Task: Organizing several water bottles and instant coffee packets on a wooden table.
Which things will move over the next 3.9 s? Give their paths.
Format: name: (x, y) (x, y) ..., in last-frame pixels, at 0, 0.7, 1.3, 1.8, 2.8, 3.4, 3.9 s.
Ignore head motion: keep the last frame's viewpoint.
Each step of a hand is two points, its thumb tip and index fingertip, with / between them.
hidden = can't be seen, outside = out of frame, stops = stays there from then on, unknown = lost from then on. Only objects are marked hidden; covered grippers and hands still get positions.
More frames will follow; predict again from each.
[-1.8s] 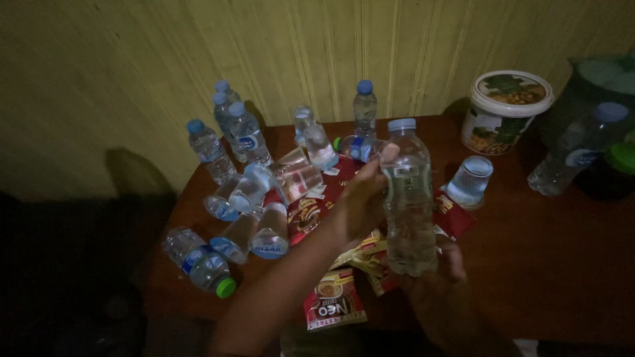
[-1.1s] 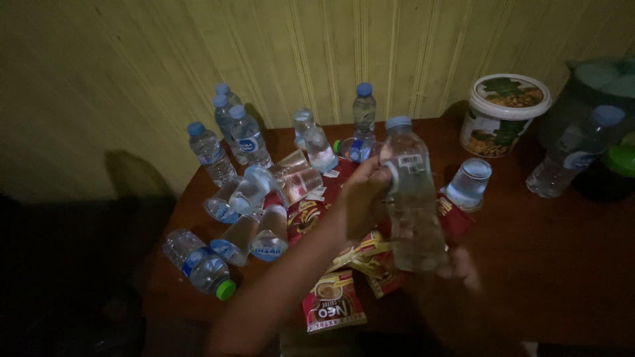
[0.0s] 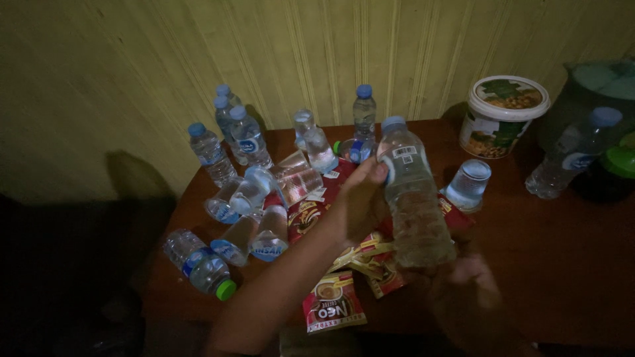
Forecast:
Aura water bottle with light blue cap: (412, 193) (414, 178) (436, 184) (430, 180) (430, 164) (426, 169) (414, 160)
left hand: (380, 163)/(403, 153) (413, 205)/(384, 150) (433, 213)/(410, 173) (428, 210)/(402, 159) (423, 196)/(407, 135) (415, 195)/(404, 139) (405, 187)/(392, 130)
right hand: (465, 279)/(452, 269) (451, 201)/(433, 185) (447, 179)/(422, 172) (447, 189)/(432, 174) (441, 182)/(426, 173) (426, 188)/(414, 177) (414, 188)/(407, 181)

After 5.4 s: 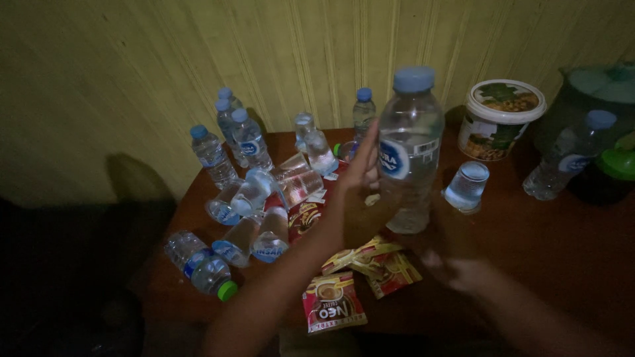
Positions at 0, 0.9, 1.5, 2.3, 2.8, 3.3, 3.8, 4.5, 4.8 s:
Aura water bottle with light blue cap: (409, 155) (406, 154) (404, 156) (404, 155) (408, 172) (444, 223) (480, 265) (521, 289) (537, 278)
left hand: (400, 197)/(370, 121) (408, 204)/(380, 134) (406, 203)/(377, 136) (407, 201)/(377, 136) (415, 205)/(399, 141) (449, 264)/(439, 184) (484, 302)/(486, 233) (523, 326)/(532, 260) (540, 313)/(541, 242)
right hand: (429, 189)/(399, 192) (432, 202)/(399, 192) (431, 202)/(403, 194) (430, 202)/(400, 196) (419, 225)/(408, 211) (435, 278)/(432, 256) (470, 306)/(473, 282) (505, 335)/(506, 317) (521, 334)/(546, 297)

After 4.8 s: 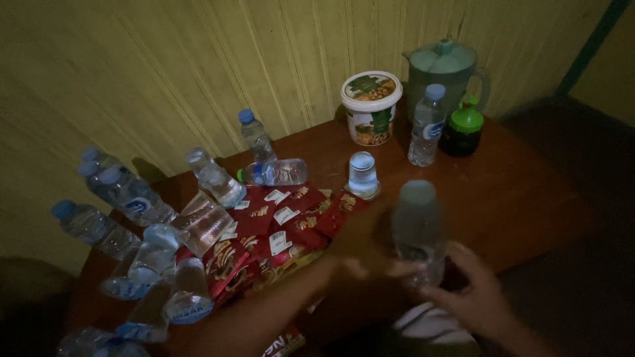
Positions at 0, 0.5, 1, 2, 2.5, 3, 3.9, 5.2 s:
Aura water bottle with light blue cap: (419, 236) (499, 97) (475, 121) (458, 133) (455, 135) (455, 136) (449, 138) (394, 186)
left hand: (419, 268)/(409, 207) (502, 132)/(480, 64) (477, 148)/(464, 112) (462, 157)/(446, 127) (453, 163)/(438, 146) (450, 164)/(433, 145) (449, 164)/(432, 154) (321, 245)/(307, 225)
right hand: (426, 287)/(434, 248) (474, 161)/(489, 134) (457, 169)/(468, 151) (448, 179)/(455, 162) (444, 182)/(457, 166) (447, 178)/(459, 166) (453, 182)/(451, 154) (386, 235)/(381, 213)

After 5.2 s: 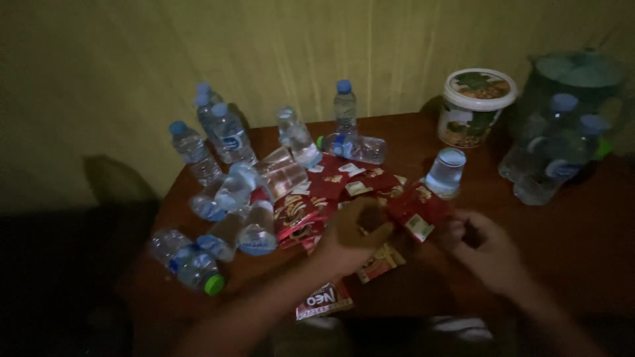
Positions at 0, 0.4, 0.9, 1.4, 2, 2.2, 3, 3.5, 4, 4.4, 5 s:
Aura water bottle with light blue cap: (233, 138) (233, 138) (233, 138) (233, 138) (233, 138) (233, 138) (233, 138) (233, 138) (227, 134) (229, 135) (229, 110)
left hand: (390, 228)/(380, 205) (350, 255)/(342, 243) (336, 269)/(330, 258) (327, 268)/(320, 259) (277, 280)/(270, 267) (262, 285)/(255, 273) (227, 232)/(220, 218) (237, 167)/(223, 153) (247, 174)/(235, 161) (244, 177)/(235, 164) (243, 185)/(220, 160)
right hand: (455, 241)/(455, 217) (423, 250)/(426, 251) (407, 256)/(405, 243) (404, 257)/(400, 244) (369, 281)/(367, 273) (375, 287)/(371, 276) (344, 167)/(332, 169) (241, 133)/(248, 109) (224, 141)/(230, 116) (224, 141)/(234, 115) (231, 108)/(234, 75)

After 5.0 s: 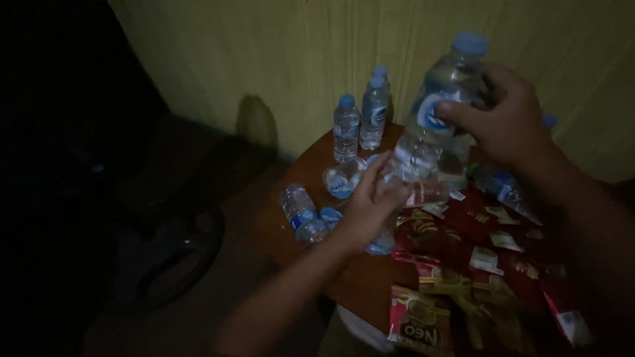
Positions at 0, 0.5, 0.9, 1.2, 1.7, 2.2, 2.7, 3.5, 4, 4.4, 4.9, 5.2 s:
Aura water bottle with light blue cap: (438, 111) (459, 186) (454, 195) (449, 200) (445, 203) (444, 204) (445, 211) (449, 215) (453, 222) stops
left hand: (404, 190)/(388, 154) (401, 238)/(414, 218) (409, 246)/(423, 228) (408, 247)/(427, 229) (408, 248)/(426, 231) (409, 249)/(426, 233) (416, 261)/(416, 230) (420, 272)/(415, 233) (427, 280)/(426, 242) (424, 278)/(422, 242) stops
right hand: (443, 110)/(459, 76) (473, 176)/(476, 138) (496, 160)/(466, 144) (480, 170)/(453, 151) (471, 172)/(444, 156) (471, 176)/(444, 158) (472, 181)/(442, 174) (465, 185)/(456, 170) (478, 169)/(452, 163) (482, 170)/(455, 165) (483, 173)/(454, 165) (484, 175)/(453, 167)

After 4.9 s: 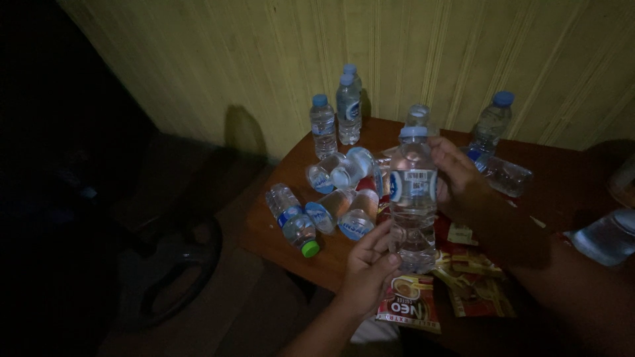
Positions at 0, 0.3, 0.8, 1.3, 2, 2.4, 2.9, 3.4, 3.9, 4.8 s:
Aura water bottle with light blue cap: (413, 197) (411, 198) (408, 200) (401, 201) (407, 195) (406, 192) (407, 191) (407, 192) (399, 193) (401, 203)
left hand: (394, 253)/(391, 222) (394, 253)/(392, 222) (398, 259)/(388, 223) (406, 261)/(379, 217) (397, 256)/(386, 215) (398, 253)/(386, 213) (398, 251)/(387, 212) (399, 253)/(385, 213) (406, 236)/(395, 197) (395, 224)/(385, 173)
right hand: (435, 149)/(412, 146) (435, 151)/(410, 148) (420, 171)/(405, 160) (415, 181)/(407, 155) (432, 156)/(404, 149) (432, 155)/(404, 150) (430, 153)/(401, 149) (428, 156)/(400, 153) (407, 207)/(404, 159) (398, 235)/(416, 183)

